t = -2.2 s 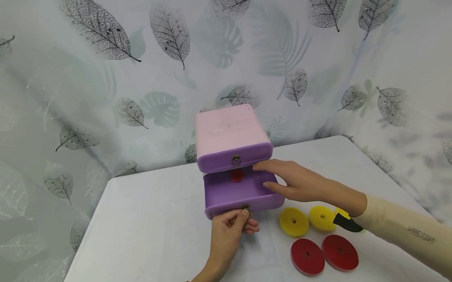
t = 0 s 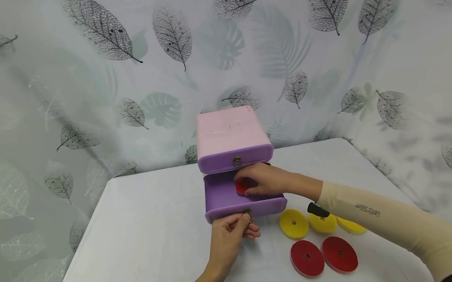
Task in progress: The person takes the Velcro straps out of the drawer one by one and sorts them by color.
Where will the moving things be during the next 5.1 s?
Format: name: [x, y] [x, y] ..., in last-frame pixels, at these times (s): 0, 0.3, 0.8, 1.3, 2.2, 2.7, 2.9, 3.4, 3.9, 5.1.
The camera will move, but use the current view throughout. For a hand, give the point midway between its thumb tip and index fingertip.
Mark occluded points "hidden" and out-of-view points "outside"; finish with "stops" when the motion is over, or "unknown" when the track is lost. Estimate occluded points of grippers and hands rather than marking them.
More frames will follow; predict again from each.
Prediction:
small red Velcro roll: [242, 187] [245, 187] [254, 179] [273, 176] [317, 184] [336, 205] [341, 211] [358, 226] [367, 241] [368, 250]
purple plastic drawer: [244, 197] [244, 196] [244, 195] [243, 193] [242, 192] [242, 192] [242, 191] [241, 191] [242, 190] [240, 186]
left hand: [255, 218] [255, 218] [255, 218] [254, 214] [251, 214] [251, 213] [251, 214] [251, 213] [251, 213] [249, 204]
right hand: [242, 189] [245, 188] [255, 182] [273, 178] [317, 186] [335, 206] [342, 213] [359, 230] [367, 243] [367, 252]

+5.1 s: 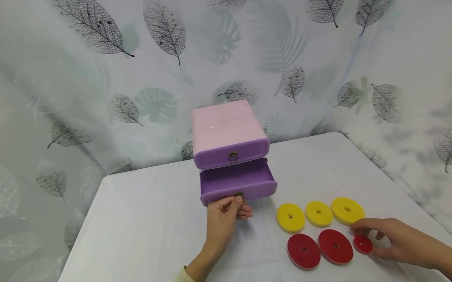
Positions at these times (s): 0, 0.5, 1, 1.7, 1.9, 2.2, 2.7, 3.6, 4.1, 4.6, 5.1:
purple plastic drawer: [237, 183] [236, 179] [235, 177] [234, 174] stops
blue plastic drawer: hidden hidden hidden [255, 183] [255, 183] [255, 183] [255, 183] [255, 183] [244, 180] [241, 185] [242, 191]
left hand: [246, 200] [245, 192] [243, 187] [242, 181] [242, 180] [241, 178] [242, 176] [240, 192] [244, 189] [242, 195] [246, 206]
right hand: [362, 244] [352, 221] [308, 184] [279, 175] [275, 176] [273, 177] [271, 181] [269, 187] [270, 188] [266, 186] [262, 184]

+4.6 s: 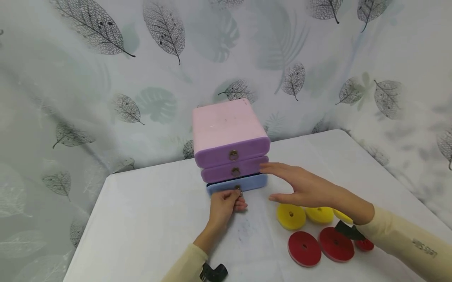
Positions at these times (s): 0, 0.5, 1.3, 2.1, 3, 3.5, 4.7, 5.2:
blue plastic drawer: [237, 184] [237, 190] [236, 199] [234, 199] [233, 198] [233, 200] [237, 203] [242, 204]
larger green Velcro roll: hidden [249, 190] [249, 190] [249, 190] [251, 199] [249, 198] [260, 191] [271, 190]
left hand: [243, 193] [247, 204] [252, 217] [254, 222] [254, 226] stops
right hand: [266, 184] [262, 182] [256, 179] [256, 189] [257, 200] [253, 199] [263, 191] [273, 189]

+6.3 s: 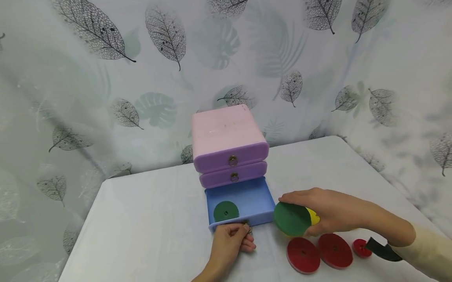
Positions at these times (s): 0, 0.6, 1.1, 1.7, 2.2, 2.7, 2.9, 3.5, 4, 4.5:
larger green Velcro roll: [292, 218] [305, 242] [296, 253] [280, 267] [279, 279] [275, 281] outside [278, 278] stops
right hand: [293, 219] [306, 242] [295, 252] [277, 266] outside outside outside [260, 228] [240, 206] [233, 200]

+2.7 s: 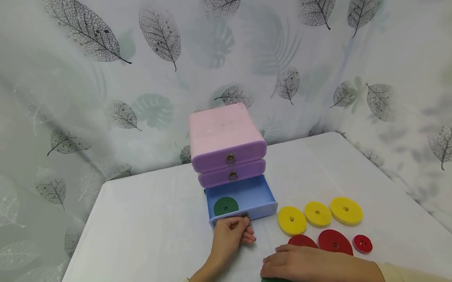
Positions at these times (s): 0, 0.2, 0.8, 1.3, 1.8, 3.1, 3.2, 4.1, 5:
smaller green Velcro roll: [226, 208] [226, 208] [226, 208] [226, 208] [226, 208] [226, 205] [227, 205] [229, 201] [238, 194]
right hand: outside outside [258, 227] [239, 205] [232, 199] [228, 207] [228, 207] [230, 202] [241, 196]

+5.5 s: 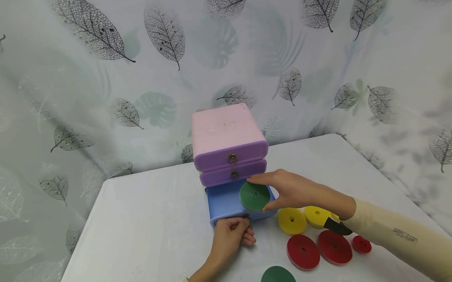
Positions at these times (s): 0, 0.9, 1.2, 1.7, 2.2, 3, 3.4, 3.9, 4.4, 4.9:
smaller green Velcro roll: [255, 196] [280, 208] [285, 213] [294, 230] [306, 253] [323, 275] [321, 276] stops
right hand: [257, 196] [282, 209] [286, 214] [294, 230] [305, 253] [319, 281] outside outside outside [316, 280]

